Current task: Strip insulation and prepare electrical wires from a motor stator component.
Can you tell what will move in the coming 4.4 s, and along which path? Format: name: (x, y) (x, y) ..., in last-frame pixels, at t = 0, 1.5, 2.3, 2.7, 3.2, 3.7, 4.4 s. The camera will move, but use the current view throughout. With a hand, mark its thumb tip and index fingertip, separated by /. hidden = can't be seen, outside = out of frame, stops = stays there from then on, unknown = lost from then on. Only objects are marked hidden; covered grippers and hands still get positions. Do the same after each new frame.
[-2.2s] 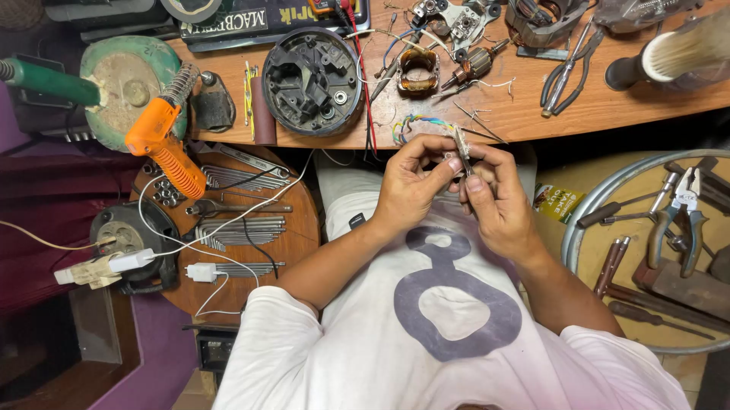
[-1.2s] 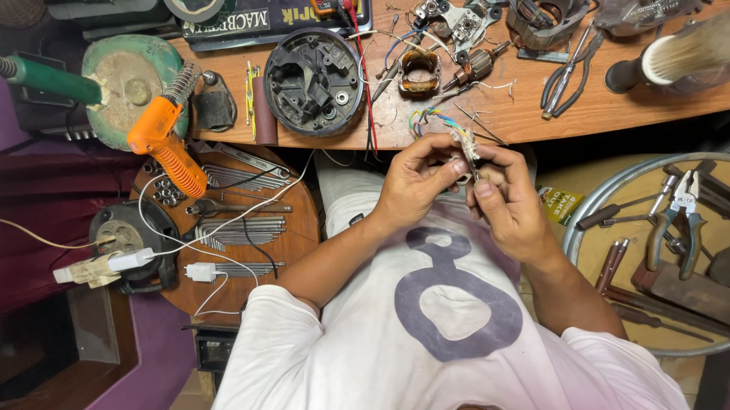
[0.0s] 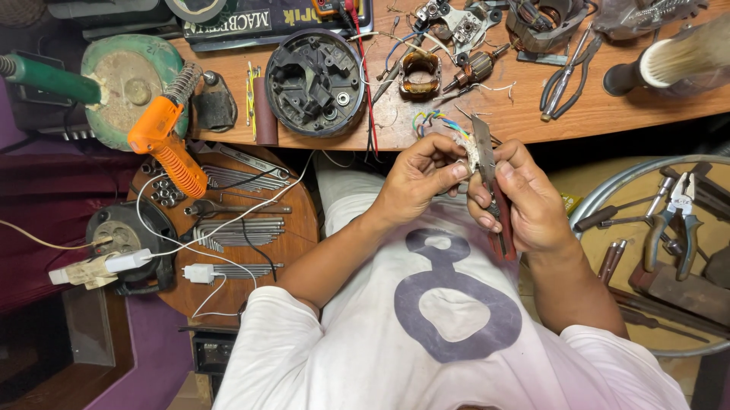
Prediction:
red utility knife: (493, 188) (473, 170) (500, 178) (500, 157) (507, 166) (487, 176) (509, 172)
white cable with multicolored wires: (465, 146) (462, 142) (461, 148) (463, 154) (460, 146) (457, 133) (460, 130)
left hand: (465, 170)/(466, 152) (462, 159)/(461, 149) (465, 158)/(462, 155) (457, 153)/(464, 155) (456, 149)/(456, 150) (453, 149)/(451, 134) (453, 146)/(443, 134)
right hand: (502, 166)/(486, 156) (481, 178)/(475, 153) (512, 162)/(483, 150) (477, 154)/(475, 156) (470, 154)/(473, 145) (463, 172)/(467, 174) (472, 170)/(469, 166)

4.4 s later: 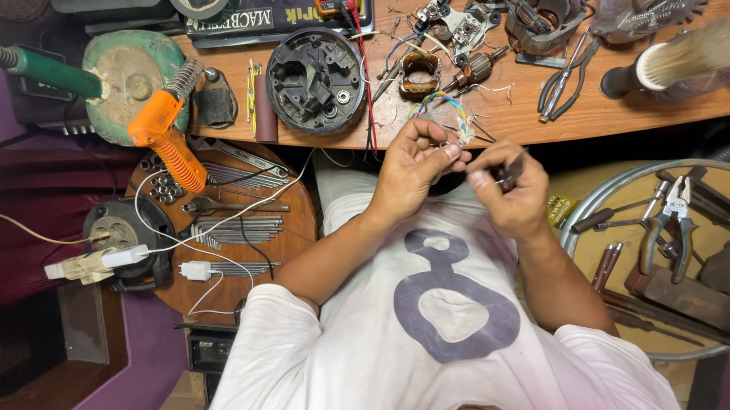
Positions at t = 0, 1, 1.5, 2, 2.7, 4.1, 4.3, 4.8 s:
red utility knife: (510, 174) (505, 157) (514, 157) (538, 143) (556, 144) (472, 167) stops
white cable with multicolored wires: (462, 132) (474, 157) (467, 150) (489, 145) (511, 142) (464, 123) stops
left hand: (454, 148)/(444, 135) (469, 164)/(470, 153) (455, 155)/(462, 140) (473, 164)/(466, 147) (472, 159)/(476, 162) (458, 153)/(461, 134) (456, 152)/(458, 135) (460, 156)/(461, 141)
right hand: (473, 171)/(470, 168) (480, 151)/(477, 154) (485, 154)/(485, 146) (509, 131)/(505, 134) (522, 133)/(521, 129) (477, 172)/(473, 138) stops

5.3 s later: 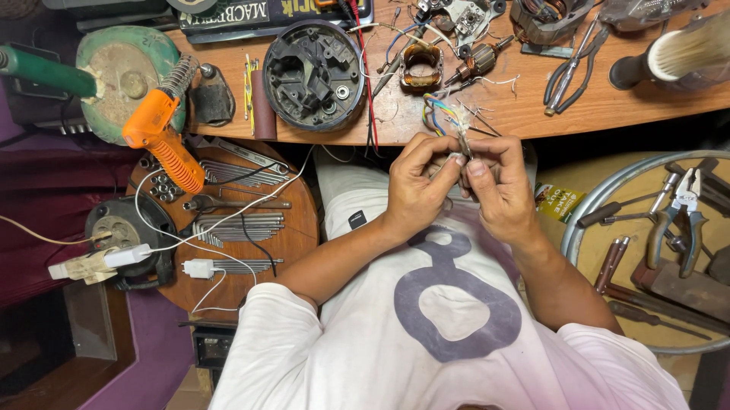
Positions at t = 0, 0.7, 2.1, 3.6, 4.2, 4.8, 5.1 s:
red utility knife: (468, 157) (470, 161) (476, 161) (481, 164) (520, 151) (505, 156) (487, 162)
white cable with multicolored wires: (459, 129) (464, 125) (470, 126) (475, 136) (481, 136) (475, 135) (461, 124)
left hand: (459, 156)/(460, 143) (458, 149)/(458, 130) (465, 152)/(463, 131) (467, 158)/(466, 140) (468, 161)/(468, 145) (466, 160)/(467, 146) (454, 150)/(451, 130)
right hand: (477, 163)/(471, 145) (477, 167)/(475, 137) (483, 166)/(479, 136) (489, 161)/(484, 139) (487, 144)/(487, 148) (516, 139)/(492, 117) (492, 167)/(480, 145)

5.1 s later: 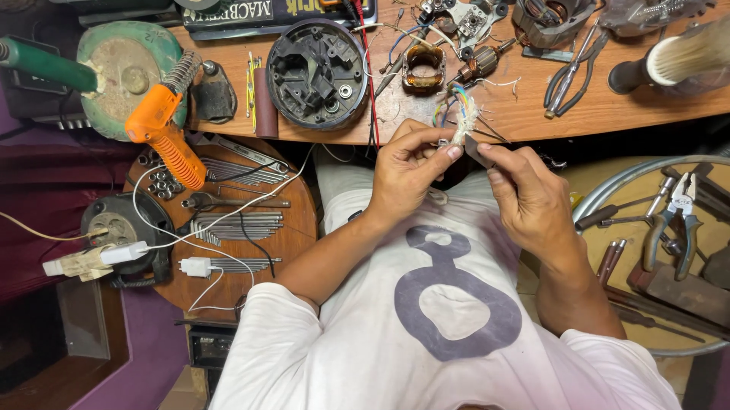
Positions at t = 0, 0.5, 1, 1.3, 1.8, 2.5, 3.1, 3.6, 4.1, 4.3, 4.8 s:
red utility knife: (488, 163) (483, 162) (523, 138) (484, 165) (483, 161) (483, 163) (521, 158) (536, 166) (495, 165) (508, 146) (496, 165)
white cable with multicolored wires: (463, 124) (465, 128) (478, 139) (465, 126) (465, 126) (465, 127) (471, 133) (464, 146) (474, 145) (470, 145) (467, 137)
left hand: (456, 150)/(453, 130) (457, 151)/(453, 130) (469, 164)/(466, 145) (457, 152)/(453, 129) (459, 154)/(455, 131) (470, 158)/(467, 150) (469, 152)/(464, 151) (465, 169)/(460, 158) (467, 168)/(465, 162) (462, 161)/(459, 158) (461, 158)/(457, 156)
right hand: (493, 168)/(482, 146) (491, 168)/(478, 148) (525, 144)/(517, 116) (488, 173)/(478, 150) (487, 167)/(478, 145) (487, 166)/(481, 144) (502, 157)/(498, 141) (501, 164)/(505, 140) (478, 157)/(477, 146) (487, 156)/(481, 162) (463, 155)/(460, 150)

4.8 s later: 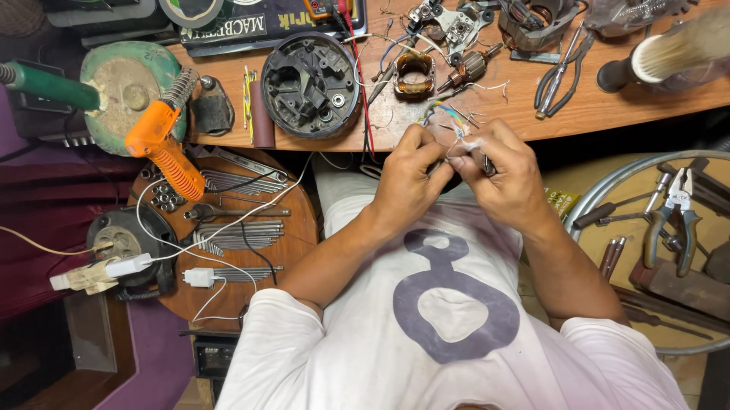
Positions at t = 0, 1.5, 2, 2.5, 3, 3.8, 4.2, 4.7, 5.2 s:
red utility knife: (487, 165) (494, 152) (476, 164) (478, 167) (483, 162) (485, 158) (502, 151) (506, 147) (510, 146)
white cable with multicolored wires: (459, 139) (456, 151) (442, 137) (444, 136) (443, 138) (454, 152) (458, 145) (463, 145) (467, 150)
left hand: (454, 160)/(450, 158) (444, 148)/(449, 155) (430, 143)/(433, 141) (439, 145)/(437, 144) (452, 152)/(433, 154) (439, 148)/(444, 148) (446, 150)/(454, 138) (462, 161)/(463, 140) (464, 162)/(463, 143)
right hand: (455, 156)/(452, 152) (463, 154)/(464, 152) (474, 171)/(467, 145) (475, 173)/(463, 151) (468, 157)/(463, 135) (457, 160)/(461, 157) (471, 151)/(474, 145) (474, 148)/(476, 142) (482, 144)/(478, 137)

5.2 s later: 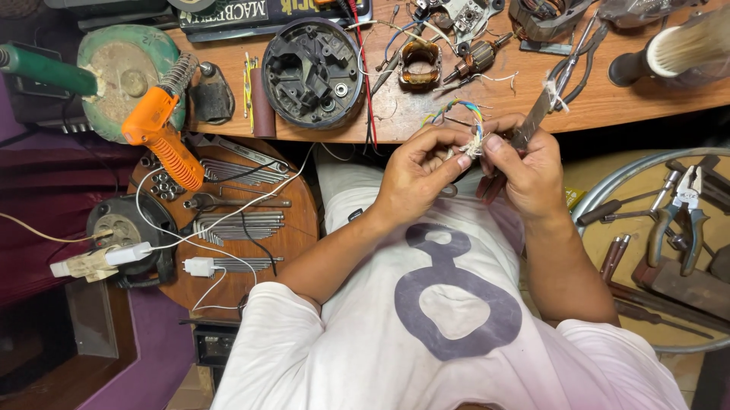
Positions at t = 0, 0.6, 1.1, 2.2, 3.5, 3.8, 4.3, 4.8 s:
red utility knife: (517, 142) (517, 137) (518, 141) (501, 107) stops
white cable with multicolored wires: (472, 146) (472, 154) (468, 161) (449, 181) (466, 180) (448, 172) (437, 157) (441, 160)
left hand: (469, 158)/(468, 139) (473, 167)/(470, 156) (460, 173)/(460, 168) (441, 192)/(444, 186) (477, 189)/(489, 152) (441, 164)/(448, 175) (431, 136)/(441, 147) (429, 153)/(424, 168)
right hand: (488, 140)/(483, 133) (481, 132)/(486, 135) (494, 133)/(486, 124) (459, 166)/(451, 156) (486, 194)/(495, 190) (494, 202)/(491, 181) (470, 189)/(468, 185) (512, 172)/(536, 184)

